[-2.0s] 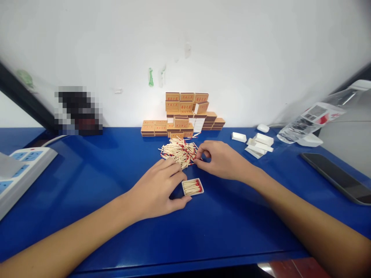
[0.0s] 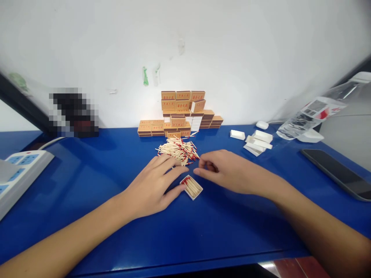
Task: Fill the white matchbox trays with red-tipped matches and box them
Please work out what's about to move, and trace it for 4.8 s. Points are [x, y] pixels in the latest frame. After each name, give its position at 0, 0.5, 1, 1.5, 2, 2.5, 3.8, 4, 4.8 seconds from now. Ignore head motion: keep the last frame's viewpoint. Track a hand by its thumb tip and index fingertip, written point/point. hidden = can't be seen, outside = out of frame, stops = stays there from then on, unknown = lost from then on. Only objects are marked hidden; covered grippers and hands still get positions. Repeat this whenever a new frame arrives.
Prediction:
left hand: [185, 185]/[189, 174] [195, 196]/[186, 178] [196, 202]/[191, 178] [195, 200]/[191, 176] [192, 196]/[191, 167] [185, 193]/[192, 169] [186, 195]/[194, 172] [185, 194]/[195, 172] [185, 191]/[193, 164]
right hand: [196, 174]/[206, 180] [201, 140]/[198, 140] [203, 137]/[202, 140] [198, 153]/[203, 156] [195, 183]/[189, 184] [204, 146]/[207, 151] [204, 157]/[207, 159] [207, 157]/[211, 156] [205, 158]/[207, 157]

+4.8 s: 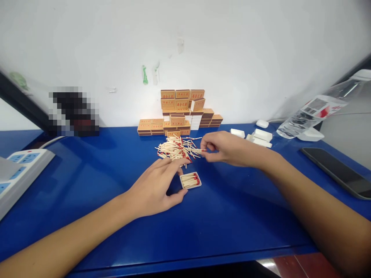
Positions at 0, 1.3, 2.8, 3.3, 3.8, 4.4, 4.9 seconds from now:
white matchbox tray filled with matches: [190, 181] [189, 180] [186, 176] [186, 176] [187, 176] [185, 175] [184, 173]
small bunch of red-tipped matches: [197, 152] [191, 175] hidden hidden hidden hidden hidden
left hand: [184, 189]/[192, 163] [182, 182]/[181, 185] [186, 184]/[186, 173] [184, 182]/[188, 169] [183, 181]/[189, 164] [182, 179]/[187, 163] [181, 179]/[186, 162]
right hand: [204, 156]/[207, 156] [201, 173]/[204, 176] [196, 173]/[198, 175] [192, 173]/[192, 174] [191, 170]/[191, 171] [200, 164]/[205, 166] [196, 171]/[204, 174]

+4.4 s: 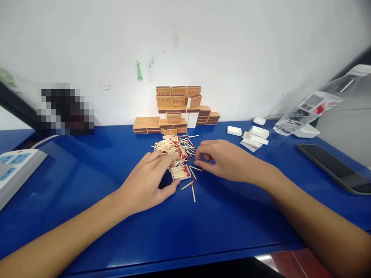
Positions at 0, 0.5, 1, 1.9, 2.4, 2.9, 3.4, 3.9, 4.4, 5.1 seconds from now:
white matchbox tray filled with matches: [180, 173] [179, 172] [180, 173] [178, 166] [176, 162] [185, 178] [185, 179] [185, 189] [191, 196] [188, 190]
red-tipped match: [193, 193] [193, 193] [193, 193] [193, 194] [187, 187] hidden hidden hidden hidden hidden
left hand: [178, 178]/[182, 161] [176, 177]/[181, 160] [177, 179]/[182, 160] [173, 171]/[175, 146] [171, 167]/[172, 141] [180, 182]/[186, 154] [181, 186]/[189, 159] [182, 198]/[182, 182] [191, 211]/[183, 198] [186, 199]/[193, 170]
right hand: [197, 162]/[201, 164] [192, 169]/[200, 172] [194, 169]/[198, 169] [196, 193]/[197, 196] [189, 187]/[193, 189] [189, 172]/[192, 174] [192, 174]/[193, 178] [188, 166]/[189, 170] [195, 166]/[199, 169] [198, 192]/[204, 198]

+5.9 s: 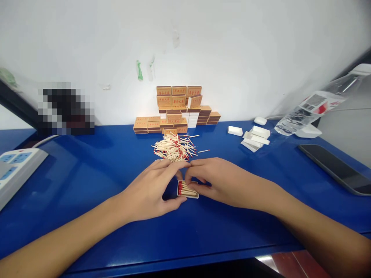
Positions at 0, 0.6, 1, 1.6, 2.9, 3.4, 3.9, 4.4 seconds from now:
white matchbox tray filled with matches: [188, 190] [188, 190] [187, 187] [188, 188] [186, 182] stops
orange-brown matchbox sleeve: [205, 107] [205, 107] [205, 107] [205, 107] [205, 107] [205, 107] [205, 107] [214, 103]
left hand: [184, 196]/[193, 165] [183, 195]/[193, 163] [177, 179]/[185, 160] [185, 189]/[188, 170] [194, 197]/[187, 154] [181, 186]/[188, 155] [184, 188]/[186, 160] [178, 172]/[175, 149]
right hand: [192, 185]/[195, 192] [191, 184]/[195, 190] [190, 186]/[210, 193] [206, 152]/[207, 156] [186, 169]/[188, 170] [190, 186]/[189, 173] [209, 117]/[212, 115] [213, 105]/[220, 113]

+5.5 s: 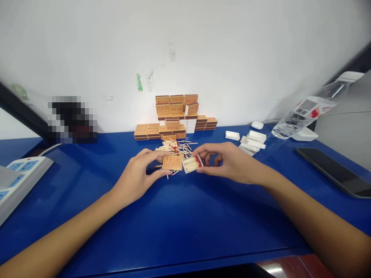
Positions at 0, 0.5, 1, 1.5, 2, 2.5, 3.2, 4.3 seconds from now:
white matchbox tray filled with matches: [192, 164] [190, 157] [190, 156] [185, 153] hidden hidden hidden hidden
orange-brown matchbox sleeve: [172, 163] [172, 159] [174, 158] [173, 154] [146, 132] [152, 125] stops
white matchbox tray: [232, 135] [232, 135] [232, 135] [232, 135] [232, 135] [232, 135] hidden [186, 186]
left hand: [170, 171]/[170, 154] [171, 168]/[169, 150] [171, 168]/[169, 152] [172, 165]/[169, 149] [146, 139]/[142, 128] [150, 125]/[146, 121] [155, 147]/[151, 149] [185, 200]/[179, 176]
right hand: [198, 171]/[193, 160] [194, 164]/[191, 153] [192, 163]/[190, 153] [186, 166]/[182, 144] [188, 173]/[179, 154] [194, 166]/[187, 166] [218, 140]/[216, 141] [191, 190]/[193, 195]

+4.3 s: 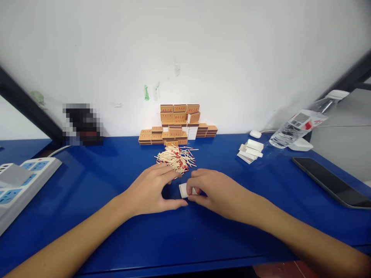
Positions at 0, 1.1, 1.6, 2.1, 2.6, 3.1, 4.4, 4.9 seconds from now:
white matchbox tray: [187, 190] [188, 190] [187, 189] [184, 183] [187, 183] stops
small bunch of red-tipped matches: hidden hidden [171, 152] [179, 152] [182, 180] [186, 183] stops
left hand: [186, 203]/[181, 180] [188, 202]/[184, 185] [185, 198]/[182, 187] [183, 190]/[178, 180] [184, 193]/[178, 181] [182, 189]/[177, 180] [180, 182]/[175, 182] [179, 182]/[175, 182]
right hand: [192, 194]/[193, 198] [173, 157]/[168, 154] [173, 155]/[173, 155] [179, 155]/[188, 158] [184, 184]/[184, 183] [190, 175]/[192, 177] [193, 177]/[193, 180] [192, 181]/[195, 184]

